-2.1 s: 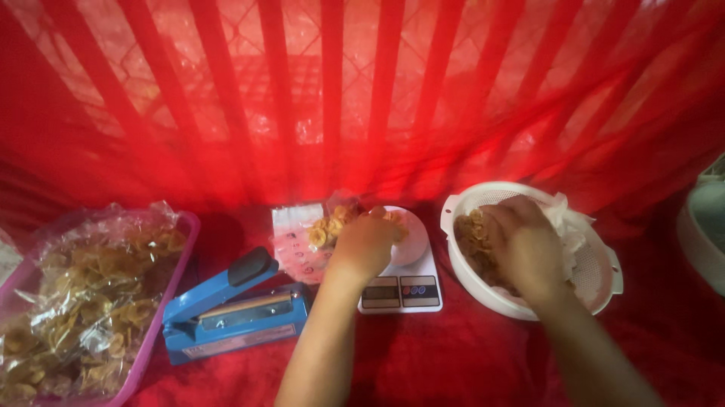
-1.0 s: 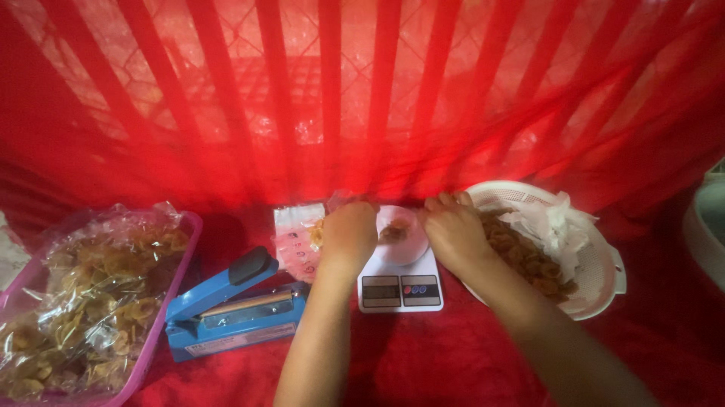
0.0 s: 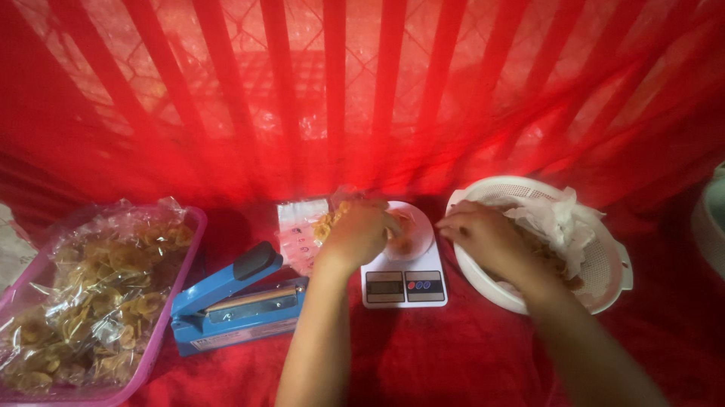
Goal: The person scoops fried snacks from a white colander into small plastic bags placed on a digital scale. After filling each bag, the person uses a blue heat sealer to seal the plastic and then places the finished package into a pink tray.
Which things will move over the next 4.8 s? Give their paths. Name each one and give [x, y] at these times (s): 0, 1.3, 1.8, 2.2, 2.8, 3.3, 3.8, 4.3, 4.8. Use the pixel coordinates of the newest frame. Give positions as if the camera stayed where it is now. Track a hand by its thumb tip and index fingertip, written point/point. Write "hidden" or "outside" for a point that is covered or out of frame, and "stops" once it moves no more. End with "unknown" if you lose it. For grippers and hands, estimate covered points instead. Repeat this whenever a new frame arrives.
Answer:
pinch of fried chips: hidden hidden hidden hidden hidden hidden [500, 234] [451, 260] hidden
left hand: [385, 233]/[399, 234] [403, 245]/[406, 240] [400, 249]/[403, 246] [389, 240]/[390, 235] [389, 238]/[393, 235] [403, 249]/[401, 238] [393, 237]/[391, 232] stops
right hand: [446, 233]/[441, 226] [502, 237]/[498, 239] [480, 232]/[480, 231] [496, 226]/[492, 222] [491, 235]/[486, 233] [495, 230]/[491, 227] [500, 235]/[496, 235] [458, 258]/[450, 260] [439, 256]/[441, 253]

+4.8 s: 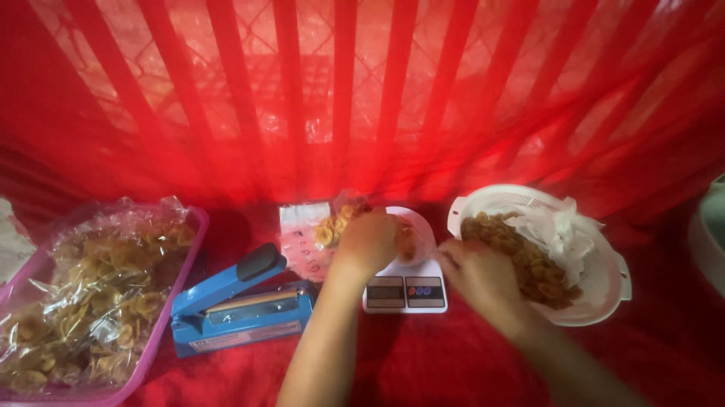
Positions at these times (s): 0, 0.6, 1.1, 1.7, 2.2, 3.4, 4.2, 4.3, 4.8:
small clear bag of fried chips: [406, 240] [405, 237] [399, 233] [393, 229] [386, 238] [396, 218] [402, 235] [402, 229] [400, 220]
left hand: [392, 233]/[388, 231] [395, 237]/[393, 214] [403, 245]/[395, 206] [367, 207]/[371, 203] [366, 210]/[373, 208] [384, 221]/[386, 220] [396, 227]/[381, 227] [397, 218]/[392, 214] [387, 206]/[386, 200]
right hand: [438, 257]/[440, 254] [502, 223]/[504, 218] [429, 270]/[419, 235] [414, 239]/[403, 230] [406, 235]/[413, 239] [425, 216]/[410, 209] [428, 224]/[432, 220] [431, 213]/[430, 205] [417, 200]/[409, 194]

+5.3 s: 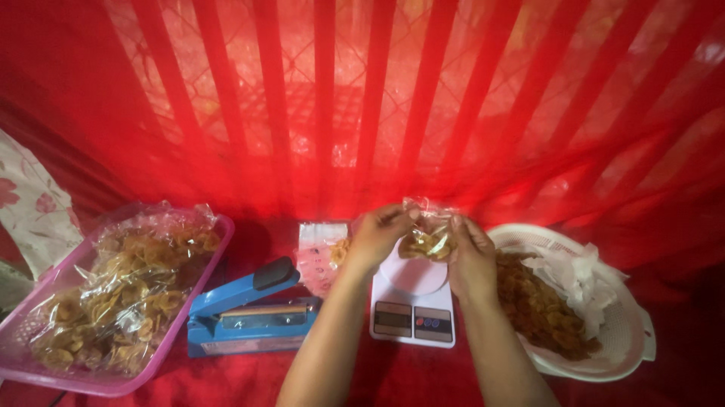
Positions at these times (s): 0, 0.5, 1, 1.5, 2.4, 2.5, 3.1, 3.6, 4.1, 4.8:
small clear bag of fried chips: [427, 234] [432, 232] [436, 235] [459, 224] [439, 228] [433, 230] [435, 226] [438, 225] [436, 226] [438, 234]
left hand: [415, 211]/[416, 205] [411, 204]/[418, 209] [411, 209]/[415, 208] [436, 218]/[438, 214] [419, 202]/[427, 204] [416, 200]/[423, 200] [407, 199]/[410, 199] [416, 207]/[416, 201] [421, 206]/[421, 205] [420, 206]/[425, 200]
right hand: [461, 218]/[446, 216] [468, 216]/[453, 216] [470, 220]/[457, 220] [500, 212]/[488, 211] [479, 216]/[466, 211] [462, 221]/[456, 214] [472, 218]/[475, 209] [467, 218]/[461, 215] [465, 221]/[457, 218] [467, 220]/[463, 215]

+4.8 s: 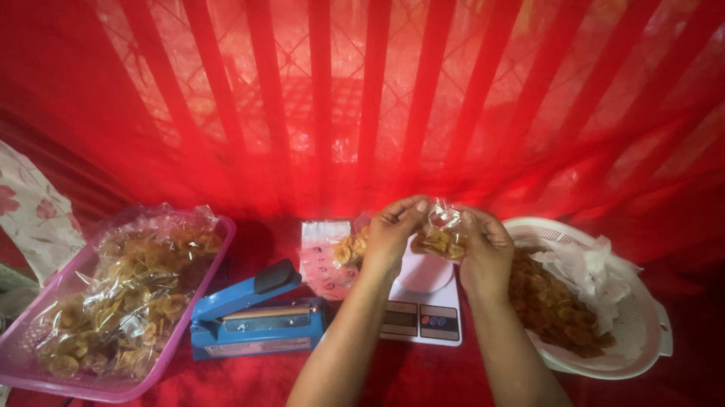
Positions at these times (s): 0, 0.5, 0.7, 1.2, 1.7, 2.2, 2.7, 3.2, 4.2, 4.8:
small clear bag of fried chips: [439, 232] [433, 230] [432, 229] [431, 231] [432, 221] [433, 223] [431, 230] [433, 231] [408, 254] [424, 230]
left hand: [421, 204]/[426, 197] [411, 201]/[417, 196] [409, 199]/[415, 194] [412, 206]/[418, 202] [408, 200]/[412, 202] [415, 201]/[417, 200] [408, 199]/[415, 199] [413, 199]/[416, 198] [421, 214]/[417, 209] [408, 201]/[402, 196]
right hand: [469, 218]/[465, 213] [467, 213]/[458, 209] [476, 215]/[462, 208] [450, 223]/[444, 215] [469, 217]/[457, 213] [461, 215]/[455, 208] [466, 214]/[452, 212] [469, 216]/[462, 209] [420, 243]/[414, 235] [447, 220]/[440, 214]

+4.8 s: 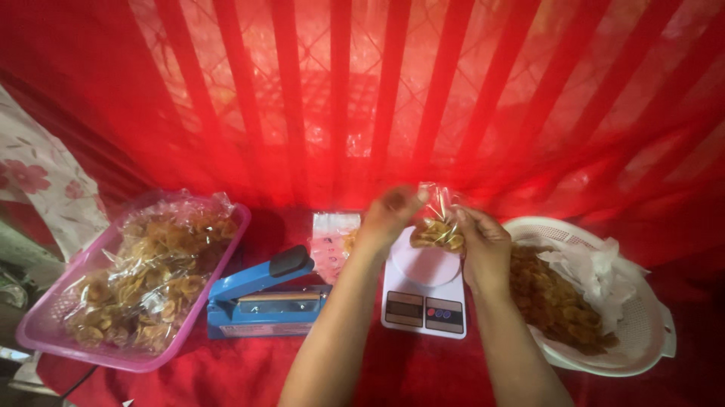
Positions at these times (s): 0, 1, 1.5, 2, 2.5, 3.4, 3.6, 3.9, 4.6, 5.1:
small clear bag of fried chips: [438, 222] [402, 244] [385, 251] [340, 268] [315, 281] [267, 306] [265, 307] stops
left hand: [423, 192]/[417, 188] [378, 219]/[386, 225] [362, 226]/[371, 229] [328, 300]/[324, 279] [271, 318]/[269, 298] [270, 317]/[250, 301] [270, 319]/[252, 304] [267, 320]/[243, 304] [266, 325]/[246, 309] [267, 324]/[240, 310]
right hand: [462, 213]/[455, 206] [427, 232]/[417, 225] [408, 230]/[397, 226] [339, 246]/[331, 240] [299, 312]/[281, 310] [310, 311]/[280, 309] [292, 300]/[262, 283] [283, 312]/[256, 295] [281, 304]/[252, 294] [274, 316]/[244, 300]

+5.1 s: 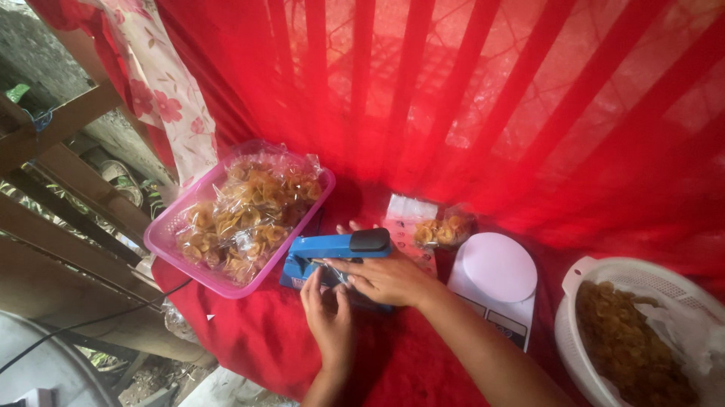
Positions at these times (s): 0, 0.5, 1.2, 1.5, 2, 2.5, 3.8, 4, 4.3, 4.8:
small clear bag of fried chips: [339, 274] [337, 274] [340, 274] [347, 275] [349, 273] [347, 261] [349, 258] [350, 257] [350, 257] [353, 272]
left hand: [341, 288]/[320, 268] [341, 285]/[320, 265] [345, 284]/[322, 266] [346, 286]/[323, 266] [346, 287]/[322, 268] [348, 287]/[321, 266] [346, 283]/[332, 270] [349, 284]/[332, 270] [349, 284]/[331, 271] [351, 276]/[331, 264]
right hand: [350, 283]/[327, 261] [350, 280]/[327, 259] [360, 279]/[336, 259] [378, 285]/[354, 261] [394, 259]/[381, 233] [379, 273]/[369, 253] [387, 274]/[376, 258] [389, 274]/[377, 258] [387, 277]/[376, 258] [381, 260]/[365, 245]

